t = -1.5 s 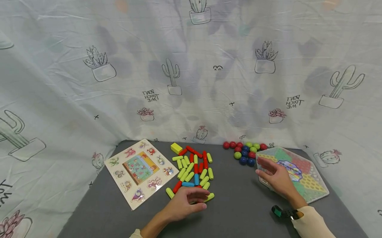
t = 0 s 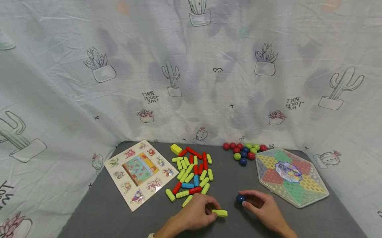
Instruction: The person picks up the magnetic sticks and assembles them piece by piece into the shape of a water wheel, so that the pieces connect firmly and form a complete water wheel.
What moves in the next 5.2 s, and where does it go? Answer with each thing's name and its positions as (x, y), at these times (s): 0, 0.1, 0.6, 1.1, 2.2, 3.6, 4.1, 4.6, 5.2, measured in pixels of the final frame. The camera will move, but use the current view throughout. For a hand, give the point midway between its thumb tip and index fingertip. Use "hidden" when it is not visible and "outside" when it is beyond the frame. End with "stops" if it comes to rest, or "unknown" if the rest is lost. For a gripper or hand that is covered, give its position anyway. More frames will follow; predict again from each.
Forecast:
lime magnetic stick: (220, 213) (219, 213) (219, 213) (218, 210) (223, 221) (223, 221) (229, 210) (233, 209) (234, 199)
dark blue magnetic ball: (241, 199) (238, 204) (231, 209) (228, 207) (228, 208) (226, 207) (230, 196) (231, 194) (229, 192)
lime magnetic stick: (187, 201) (187, 201) (187, 201) (187, 201) (187, 201) (215, 210) (222, 201) (223, 203) (226, 204)
lime magnetic stick: (205, 189) (205, 189) (205, 189) (205, 189) (205, 189) (205, 189) (205, 189) (219, 189) (219, 192)
left hand: (217, 216) (217, 216) (217, 217) (216, 214) (186, 206) (217, 214) (220, 201) (218, 194) (218, 197)
right hand: (240, 199) (238, 204) (230, 209) (227, 209) (227, 210) (225, 209) (229, 197) stops

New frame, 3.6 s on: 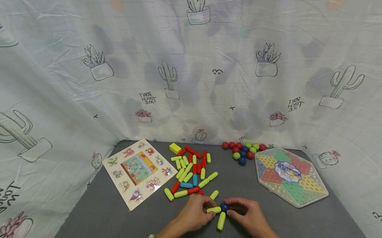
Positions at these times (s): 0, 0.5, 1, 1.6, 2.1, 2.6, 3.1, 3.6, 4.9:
lime magnetic stick: (221, 221) (228, 210) (232, 209) (233, 199) (234, 196) (235, 192) (235, 193) (235, 193) (237, 195)
dark blue magnetic ball: (224, 207) (229, 196) (230, 194) (228, 192) (227, 190) (225, 193) stops
lime magnetic stick: (214, 210) (220, 201) (222, 203) (225, 204) (228, 203) (234, 202) (234, 203) stops
lime magnetic stick: (214, 195) (214, 195) (216, 191) (217, 193) (219, 196) (224, 206) (226, 209) (226, 209) (221, 206)
lime magnetic stick: (213, 176) (213, 176) (213, 176) (213, 176) (213, 176) (213, 176) (213, 182) (216, 184) (229, 186)
left hand: (215, 214) (218, 201) (217, 194) (217, 197) (218, 202) (217, 191) (214, 183) (218, 187) (220, 202)
right hand: (224, 209) (228, 197) (229, 195) (228, 196) (232, 201) (231, 206) (231, 207) (232, 206) (231, 209)

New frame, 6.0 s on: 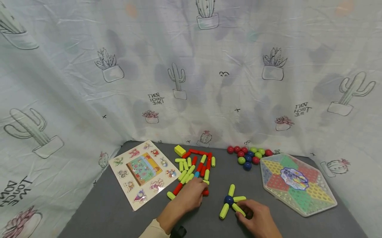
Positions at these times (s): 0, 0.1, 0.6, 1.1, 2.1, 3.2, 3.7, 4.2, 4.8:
lime magnetic stick: (239, 199) (239, 199) (238, 201) (239, 200) (233, 191) (232, 191) stops
lime magnetic stick: (238, 210) (238, 210) (236, 211) (237, 212) (242, 199) (241, 199) (239, 200) (238, 199) (239, 203)
lime magnetic stick: (224, 211) (224, 211) (222, 212) (224, 212) (237, 211) (238, 212) (237, 213) (235, 212) (233, 217)
lime magnetic stick: (232, 190) (232, 190) (230, 191) (230, 192) (224, 190) (222, 193) stops
red magnetic stick: (205, 193) (208, 194) (219, 198) (218, 200) (226, 207) (225, 213) (224, 213) (223, 214) (220, 213)
lime magnetic stick: (171, 196) (171, 196) (171, 196) (171, 196) (171, 196) (168, 197) (192, 198) (215, 201) (217, 202)
left hand: (204, 194) (208, 196) (219, 201) (219, 202) (224, 209) (169, 200) (194, 201) (219, 205) (219, 205)
right hand: (235, 213) (235, 213) (232, 212) (240, 201) (233, 214) (234, 215) (234, 216) (231, 215) (239, 204)

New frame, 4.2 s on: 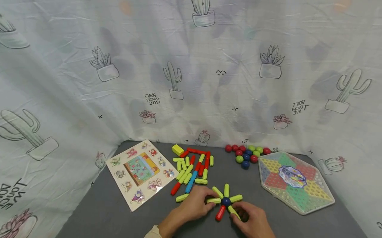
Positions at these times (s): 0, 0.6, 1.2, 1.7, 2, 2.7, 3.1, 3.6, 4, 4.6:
lime magnetic stick: (227, 190) (229, 193) (231, 197) (233, 201) (232, 206) (235, 219) (235, 221) (229, 220) (227, 219) (224, 222)
dark blue magnetic ball: (226, 202) (226, 203) (226, 205) (224, 206) (223, 209) (222, 211) (221, 211) (220, 209) (219, 208) hidden
lime magnetic stick: (236, 198) (237, 202) (238, 208) (235, 214) (232, 220) (226, 228) (224, 228) (217, 225) (215, 227) hidden
lime magnetic stick: (233, 212) (231, 217) (229, 219) (221, 218) (217, 223) hidden hidden hidden hidden hidden
lime magnetic stick: (218, 192) (219, 193) (221, 194) (224, 194) (224, 198) (232, 207) (233, 209) (231, 208) (230, 207) (229, 211)
lime magnetic stick: (213, 200) (215, 201) (215, 201) (217, 199) (219, 198) (222, 197) (223, 198) (223, 196) (223, 196) (225, 199)
dark blue magnetic ball: (245, 165) (245, 165) (245, 165) (245, 165) (245, 165) (245, 165) (245, 165) (243, 182) (241, 204) (241, 214)
left hand: (217, 204) (217, 205) (218, 205) (220, 204) (223, 212) (226, 217) (226, 217) (222, 213) stops
right hand: (229, 214) (237, 204) (232, 210) (229, 214) (231, 211) (248, 164) (243, 163) (242, 181) (241, 204) (245, 194)

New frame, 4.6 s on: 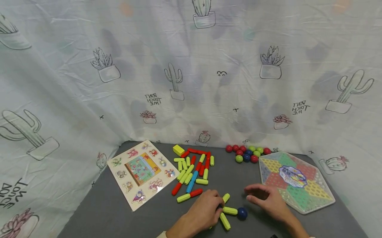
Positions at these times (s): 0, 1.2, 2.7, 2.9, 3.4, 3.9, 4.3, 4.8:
lime magnetic stick: (225, 221) (218, 224) (214, 226) (214, 226) hidden hidden hidden hidden
lime magnetic stick: (230, 211) (228, 219) (227, 220) (227, 220) (225, 223) (222, 224) (219, 224) (219, 225)
red magnetic stick: hidden (224, 198) (225, 198) (225, 199) (228, 203) (230, 207) (231, 210) (231, 210)
lime magnetic stick: (226, 198) (230, 208) (230, 209) (229, 208) (231, 213) (230, 217) stops
dark blue magnetic ball: (242, 214) (238, 229) (235, 231) (235, 231) (232, 233) hidden hidden hidden
red magnetic ball: (254, 159) (253, 159) (241, 210) (241, 210) (243, 218) (241, 225) (239, 229) (239, 229)
dark blue magnetic ball: (247, 158) (247, 158) (247, 158) (247, 158) (247, 158) (246, 158) (246, 157) (248, 170)
right hand: (246, 194) (253, 156) (242, 207) (247, 194) (251, 161) (248, 155) (244, 157) (248, 169)

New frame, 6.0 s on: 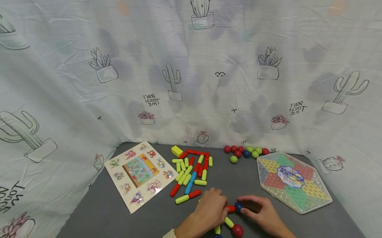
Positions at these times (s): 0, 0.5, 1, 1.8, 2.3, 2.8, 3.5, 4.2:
lime magnetic stick: hidden (220, 200) (224, 203) (227, 205) (227, 206) (229, 210) (229, 208) (228, 211)
red magnetic stick: (230, 209) (229, 214) (230, 218) (228, 220) (228, 221) (226, 225) stops
lime magnetic stick: (229, 222) (225, 224) (223, 226) (220, 227) (219, 227) (213, 229) stops
dark blue magnetic ball: (218, 237) (212, 236) (205, 235) hidden hidden hidden hidden hidden
red magnetic ball: (237, 231) (233, 235) (227, 236) hidden hidden (209, 235) stops
dark blue magnetic ball: (239, 208) (240, 215) (241, 224) (240, 229) (238, 231) (232, 234) stops
lime magnetic ball: (233, 159) (233, 159) (233, 159) (233, 159) (233, 162) (240, 188) (238, 206) (238, 211)
right hand: (238, 206) (243, 198) (245, 168) (234, 156) (233, 161) (241, 187) (239, 206) (250, 189)

